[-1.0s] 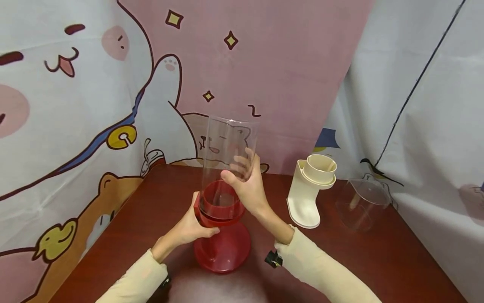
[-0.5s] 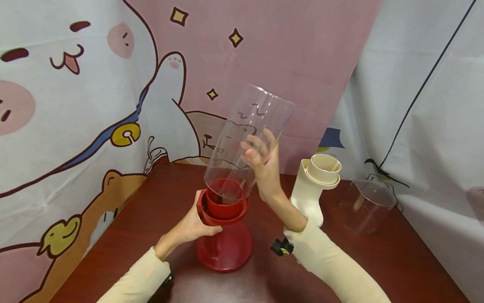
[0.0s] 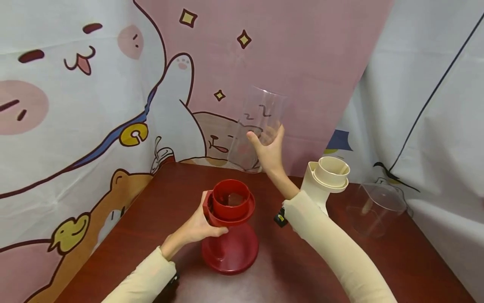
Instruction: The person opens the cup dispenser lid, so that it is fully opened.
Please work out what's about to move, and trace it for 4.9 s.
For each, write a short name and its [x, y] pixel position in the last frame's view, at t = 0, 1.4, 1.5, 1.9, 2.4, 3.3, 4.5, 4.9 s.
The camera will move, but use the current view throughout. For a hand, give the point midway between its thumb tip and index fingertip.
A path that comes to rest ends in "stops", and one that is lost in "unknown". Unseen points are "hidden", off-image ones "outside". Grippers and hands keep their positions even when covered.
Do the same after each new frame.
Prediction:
tall clear plastic tube lid: [257, 129] [258, 173] [259, 174] stops
red cup dispenser base: [230, 227] [230, 226] [230, 226] [230, 228] [231, 227] [231, 227] [205, 213] [206, 199]
left hand: [230, 211] [230, 211] [230, 211] [230, 210] [205, 193] [217, 215] [191, 179] [193, 165]
right hand: [269, 126] [267, 172] [268, 175] [271, 176] [273, 174] [240, 170] [229, 176] [230, 165]

